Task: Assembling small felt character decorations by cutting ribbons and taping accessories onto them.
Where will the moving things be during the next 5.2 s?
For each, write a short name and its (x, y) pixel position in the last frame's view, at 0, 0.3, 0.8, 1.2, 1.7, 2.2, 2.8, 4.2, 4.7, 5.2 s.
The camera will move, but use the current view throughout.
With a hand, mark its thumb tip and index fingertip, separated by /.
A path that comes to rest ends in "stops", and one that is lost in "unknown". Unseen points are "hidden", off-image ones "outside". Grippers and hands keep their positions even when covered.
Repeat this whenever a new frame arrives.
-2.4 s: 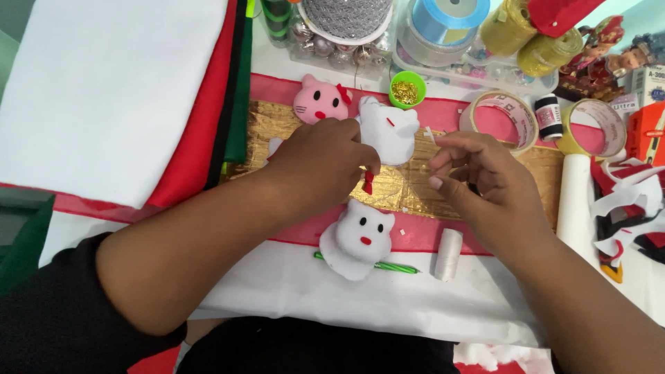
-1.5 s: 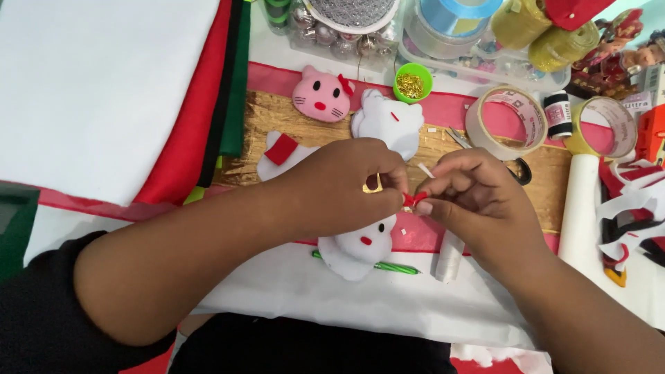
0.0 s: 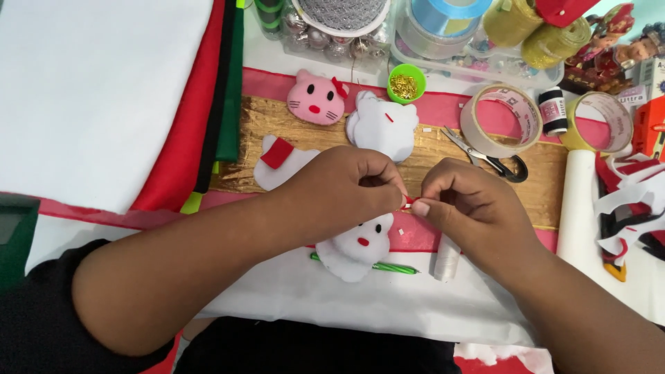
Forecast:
small red felt bow: (409, 202) (412, 199) (418, 188) (417, 188) (422, 183) (423, 189) (424, 192) (418, 176) stops
thin white tape strip: (407, 207) (407, 207) (421, 195) (417, 194) (422, 187) (424, 193) (426, 195) (420, 171) stops
left hand: (396, 196)/(399, 209) (398, 195)/(401, 209) (404, 187)/(407, 193) (402, 190)/(406, 197) (410, 178)/(405, 184) (419, 195)/(413, 191) (414, 193)/(421, 195) (407, 163)/(395, 184) (413, 162)/(405, 185) (409, 166)/(404, 182)
right hand: (416, 204)/(427, 209) (414, 201)/(428, 209) (439, 192)/(430, 200) (419, 198)/(421, 198) (429, 203)/(426, 184) (432, 197)/(428, 194) (437, 197)/(429, 197) (440, 169)/(430, 140) (427, 177)/(437, 141) (444, 159)/(461, 136)

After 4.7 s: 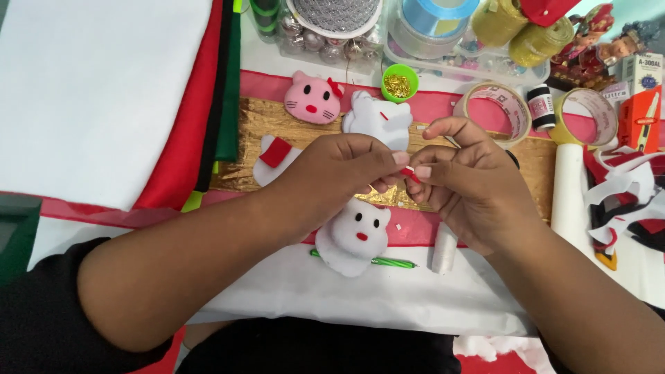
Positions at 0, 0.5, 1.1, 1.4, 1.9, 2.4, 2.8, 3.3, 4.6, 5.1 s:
small red felt bow: (410, 173) (411, 169) (418, 186) (418, 188) (419, 187) (420, 185) (423, 182) stops
left hand: (406, 156)/(399, 178) (402, 160)/(398, 176) (412, 176)/(406, 192) (412, 180)/(407, 194) (413, 179)/(408, 193) (414, 181)/(414, 191) (416, 187)/(416, 194) stops
right hand: (420, 170)/(429, 136) (436, 153)/(451, 130) (432, 184)/(457, 147) (431, 185)/(458, 143) (433, 180)/(459, 134) (430, 183)/(461, 133) (432, 182)/(464, 135) (432, 189)/(465, 139) (435, 191)/(465, 142) (440, 187)/(463, 140)

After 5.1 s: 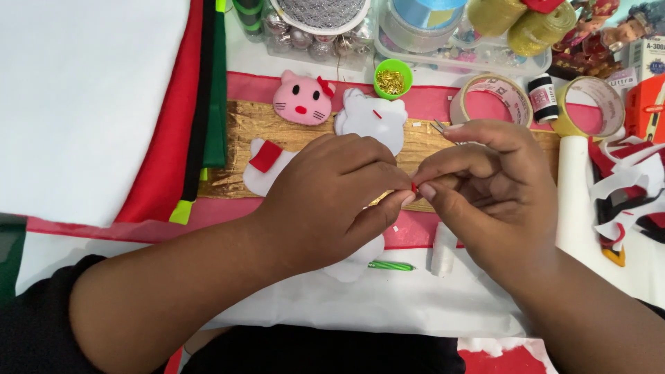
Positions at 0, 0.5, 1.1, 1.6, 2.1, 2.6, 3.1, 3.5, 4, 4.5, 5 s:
small red felt bow: (415, 188) (415, 188) (415, 189) (414, 174) (409, 175) (410, 176) (408, 174) (408, 174) (409, 170) (414, 177) (418, 176)
left hand: (402, 190)/(401, 193) (404, 193)/(403, 193) (401, 195)/(408, 190) (398, 185)/(402, 186) (399, 186)/(399, 188) (399, 183)/(403, 190) (403, 183)/(401, 186) (402, 184)/(402, 188) (396, 181)/(396, 180) (401, 185)/(399, 190) (403, 187)/(404, 178)
right hand: (431, 188)/(454, 138) (428, 193)/(454, 140) (422, 194)/(456, 153) (430, 197)/(459, 177) (423, 193)/(425, 186) (426, 191)/(425, 189) (422, 190)/(423, 186) (425, 187)/(423, 189) (441, 183)/(434, 177) (420, 194)/(433, 178) (434, 177)/(468, 134)

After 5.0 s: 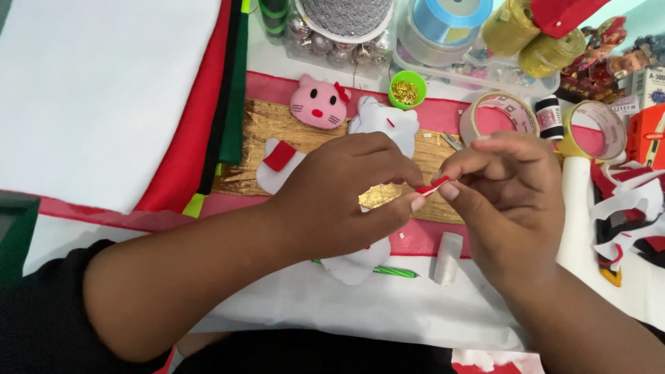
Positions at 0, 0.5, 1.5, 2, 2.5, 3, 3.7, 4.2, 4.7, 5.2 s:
small red felt bow: (432, 186) (429, 192) (425, 182) (419, 191) (417, 198) (419, 199) (419, 203) (419, 204) (424, 206) (427, 208)
left hand: (419, 195)/(420, 187) (409, 193)/(404, 201) (409, 190)/(407, 194) (421, 207)/(409, 205) (406, 203)/(404, 208) (409, 205)/(405, 214) (406, 208)/(404, 218) (405, 209)/(404, 217) (412, 206)/(409, 211) (417, 208)/(416, 208)
right hand: (447, 188)/(483, 149) (441, 195)/(473, 163) (439, 189)/(440, 184) (432, 196)/(432, 193) (429, 199)/(431, 189) (427, 196)/(431, 195) (428, 202)/(432, 198) (428, 199)/(429, 200) (432, 202)/(434, 205) (440, 200)/(438, 204)

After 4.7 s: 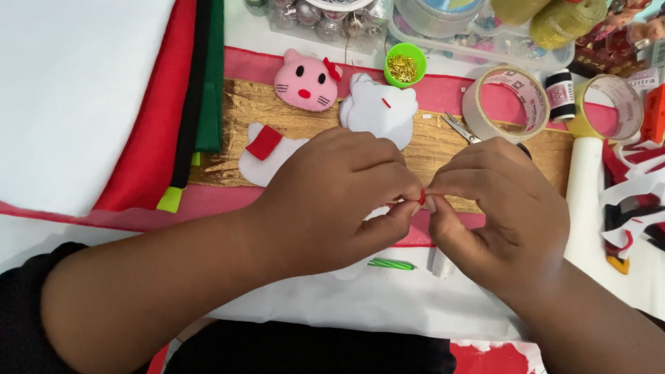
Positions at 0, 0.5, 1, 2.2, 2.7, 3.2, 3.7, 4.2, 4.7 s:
small red felt bow: (423, 196) (427, 198) (429, 193) (426, 193) (424, 195) (424, 166) (426, 150) (437, 159) (445, 174)
thin white tape strip: hidden hidden hidden hidden hidden (462, 176) (469, 165) (440, 182) (411, 200)
left hand: (409, 197)/(407, 202) (416, 199)/(415, 199) (411, 194)/(414, 197) (410, 195)/(415, 195) (411, 196)/(410, 196) (406, 173)/(404, 175) (402, 158)/(407, 156) (411, 166)/(417, 162) (417, 178)/(426, 170)
right hand: (432, 191)/(434, 194) (441, 189)/(439, 193) (440, 189)/(437, 193) (437, 192)/(440, 193) (438, 189)/(437, 191) (488, 160)/(483, 175) (493, 157)/(479, 151) (489, 164)/(454, 176) (461, 174)/(452, 171)

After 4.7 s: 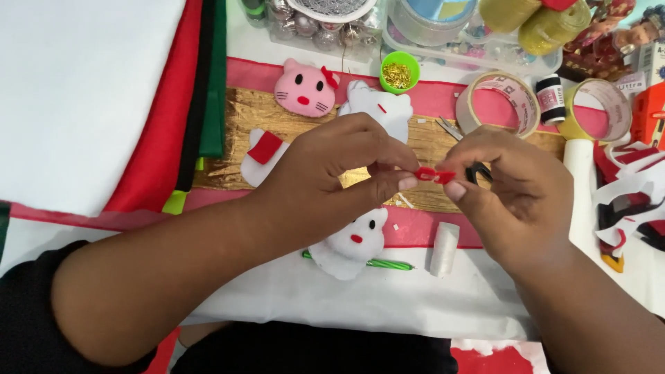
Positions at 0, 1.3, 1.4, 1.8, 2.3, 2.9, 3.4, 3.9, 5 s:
small red felt bow: (434, 176) (415, 178) (416, 179) (406, 157) (406, 160) (408, 161) (410, 161) stops
thin white tape strip: (405, 199) (405, 199) (405, 199) (405, 199) (405, 199) (442, 205) (433, 220) hidden (408, 207)
left hand: (408, 179)/(416, 172) (394, 184)/(401, 182) (395, 184)/(407, 183) (387, 162)/(384, 170) (384, 166)/(384, 175) (388, 164)/(384, 176) (389, 165)/(386, 176) (391, 165)/(389, 173) (390, 171)/(391, 174)
right hand: (451, 176)/(442, 173) (421, 181)/(423, 184) (422, 182)/(423, 184) (436, 178)/(423, 174) (419, 203)/(402, 200) (456, 203)/(449, 201) (431, 221)/(440, 218) (484, 190)/(471, 203) (432, 173)/(449, 164)

